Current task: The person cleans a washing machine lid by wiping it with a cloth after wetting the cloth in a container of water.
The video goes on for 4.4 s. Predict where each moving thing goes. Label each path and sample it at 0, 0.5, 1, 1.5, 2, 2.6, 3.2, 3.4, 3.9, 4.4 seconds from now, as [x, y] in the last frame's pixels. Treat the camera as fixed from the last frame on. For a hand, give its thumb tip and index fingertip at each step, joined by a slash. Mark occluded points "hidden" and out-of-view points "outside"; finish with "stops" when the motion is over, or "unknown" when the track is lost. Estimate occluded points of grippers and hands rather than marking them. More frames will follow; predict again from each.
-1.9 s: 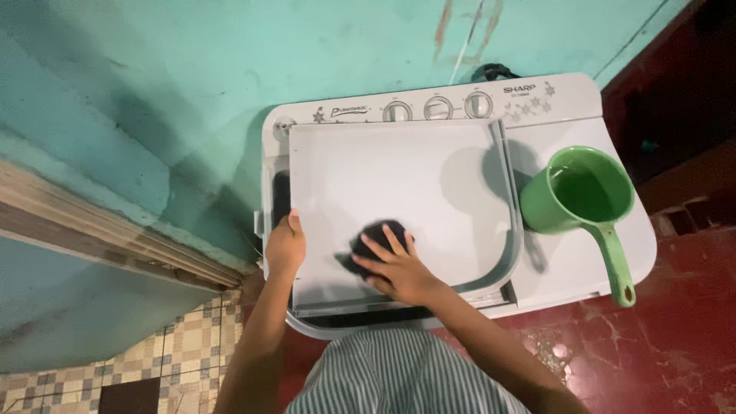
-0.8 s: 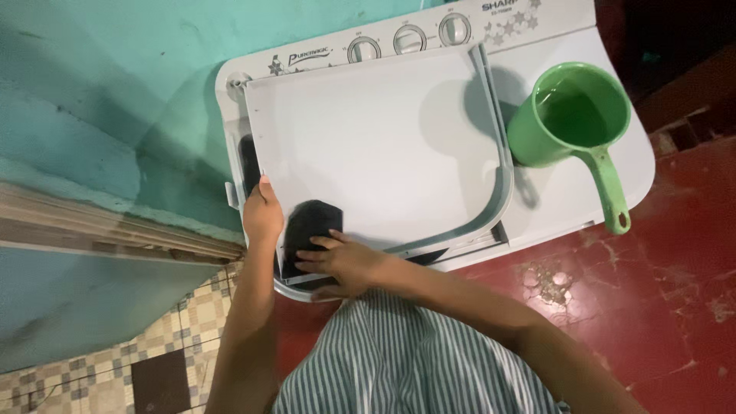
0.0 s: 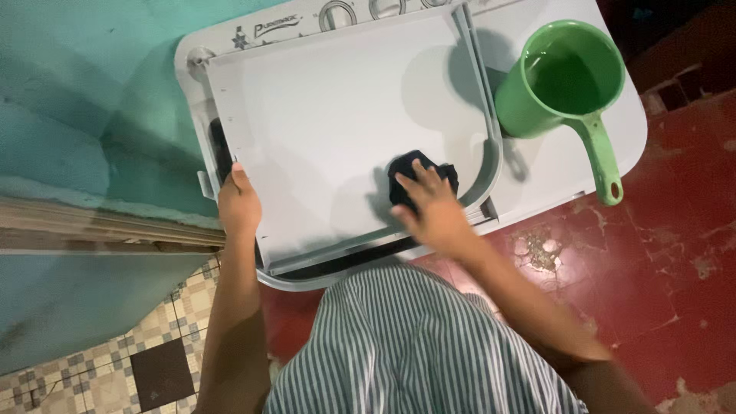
white washing machine lid: [357, 140] [352, 138] [358, 140] [365, 144] [368, 147] [373, 150] [373, 150] [372, 150] [364, 158] [360, 158]
black cloth: [419, 181] [465, 137] [443, 56] [437, 30] [299, 131] [362, 88] [335, 79] [288, 121] [248, 86] [371, 64]
right hand: [397, 213]/[397, 187] [420, 154]/[455, 123] [409, 74]/[428, 46] [418, 53]/[426, 22] [305, 164]/[286, 138] [340, 119]/[350, 80] [328, 106]/[323, 75] [298, 150]/[286, 120] [239, 112]/[231, 79] [355, 80]/[365, 53]

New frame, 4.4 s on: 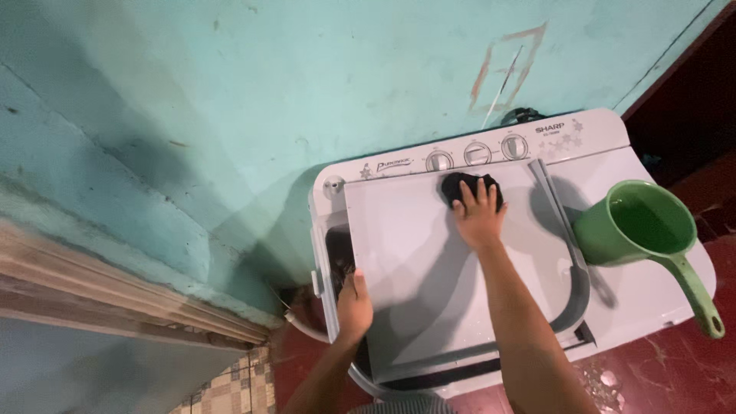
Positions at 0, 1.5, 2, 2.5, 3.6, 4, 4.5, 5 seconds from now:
white washing machine lid: [462, 269] [449, 262] [453, 259] [452, 258] [449, 264] stops
black cloth: [470, 192] [519, 329] [497, 345] [592, 300] [484, 269] [436, 295] [454, 320] [455, 303]
left hand: [358, 273]/[361, 272] [355, 275]/[351, 274] [356, 273]/[351, 275] [355, 273]/[351, 274] [348, 282]/[341, 287] stops
right hand: [456, 203]/[464, 183] [523, 367]/[514, 353] [500, 382]/[484, 355] [570, 317]/[569, 305] [485, 281]/[495, 244] [436, 318]/[429, 278] [457, 330]/[451, 316] [426, 319]/[421, 288]

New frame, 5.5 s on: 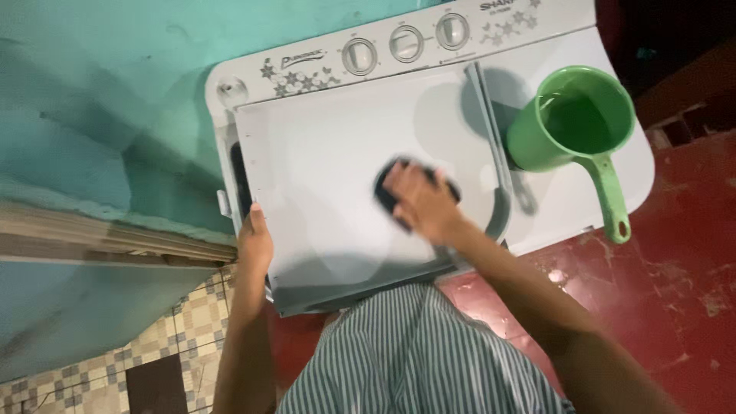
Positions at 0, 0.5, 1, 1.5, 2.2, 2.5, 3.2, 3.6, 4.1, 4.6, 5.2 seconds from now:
white washing machine lid: [374, 187] [372, 189] [370, 187] [376, 189] [373, 191] [376, 193] [384, 193] [390, 191] [395, 189] [396, 190] [392, 194]
black cloth: [412, 192] [407, 197] [389, 188] [361, 132] [455, 102] [461, 104] [367, 118] [294, 155] [295, 153] [302, 161] [315, 226]
left hand: [255, 206]/[259, 211] [254, 205]/[262, 213] [254, 206]/[261, 215] [257, 207]/[263, 216] [257, 210]/[261, 216] [261, 209]/[261, 218] [260, 214]/[263, 216] [264, 214]/[290, 211] [273, 221]/[289, 222] [275, 219]/[294, 224] [270, 221]/[296, 216]
right hand: [396, 214]/[387, 178] [387, 221]/[380, 189] [369, 217]/[359, 185] [340, 160]/[336, 127] [440, 107]/[452, 82] [439, 105]/[455, 80] [336, 127]/[355, 94] [268, 176]/[265, 143] [271, 168]/[263, 140] [278, 181]/[265, 155] [301, 258]/[286, 230]

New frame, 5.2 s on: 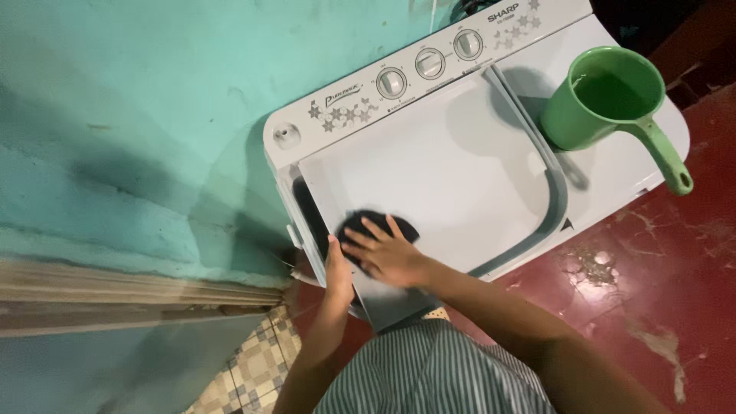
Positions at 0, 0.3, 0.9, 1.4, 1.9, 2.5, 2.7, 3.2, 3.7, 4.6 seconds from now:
white washing machine lid: [435, 195] [436, 195] [433, 198] [396, 202] [365, 220] [381, 222] [382, 221] [366, 188] [346, 204] [406, 216]
black cloth: [375, 236] [374, 236] [414, 256] [402, 220] [397, 228] [444, 197] [448, 211] [427, 259] [424, 263] [262, 205]
left hand: [329, 240]/[346, 233] [329, 238]/[339, 237] [326, 238]/[335, 239] [305, 283]/[297, 277] [286, 318]/[282, 307] [300, 304]/[302, 288] [302, 297]/[306, 283] [292, 296]/[283, 284] [287, 333]/[290, 323] [333, 333]/[323, 316]
right hand: [368, 268]/[348, 245] [361, 269]/[341, 246] [415, 299]/[392, 284] [407, 262]/[380, 242] [411, 274]/[376, 254] [440, 246]/[418, 211] [440, 259]/[424, 208] [452, 281]/[416, 280] [447, 283]/[415, 277] [301, 209]/[255, 192]

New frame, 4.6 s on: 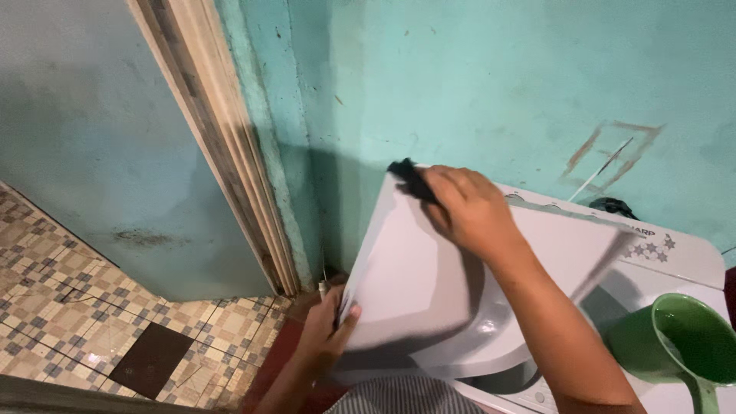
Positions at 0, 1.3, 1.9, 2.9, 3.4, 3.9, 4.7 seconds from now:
white washing machine lid: [466, 282] [421, 261] [403, 254] [442, 244] [467, 283] [463, 316] [465, 295]
black cloth: [414, 183] [430, 195] [461, 185] [416, 220] [494, 279] [498, 307] [425, 284]
left hand: [354, 305]/[352, 294] [326, 255]/[318, 232] [277, 275]/[283, 245] [321, 196]/[327, 189] [377, 188]/[383, 196] [405, 211]/[399, 219] [371, 257]/[379, 260]
right hand: [426, 205]/[422, 172] [442, 199]/[435, 180] [464, 204]/[459, 174] [415, 243]/[401, 218] [468, 297]/[485, 268] [478, 322]/[492, 297] [406, 296]/[415, 271]

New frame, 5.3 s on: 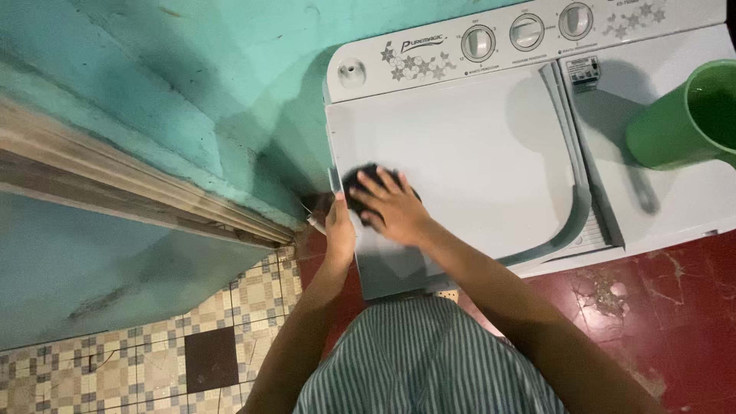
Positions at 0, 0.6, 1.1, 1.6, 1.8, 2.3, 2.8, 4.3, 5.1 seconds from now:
black cloth: [376, 193] [466, 179] [429, 229] [534, 205] [536, 202] [492, 215] [401, 257] [416, 190] [369, 156]
right hand: [362, 218]/[352, 191] [442, 212]/[443, 177] [431, 258]/[412, 233] [524, 226]/[518, 195] [523, 222]/[521, 195] [477, 247]/[467, 215] [399, 304]/[382, 279] [399, 218]/[395, 191] [351, 184]/[343, 161]

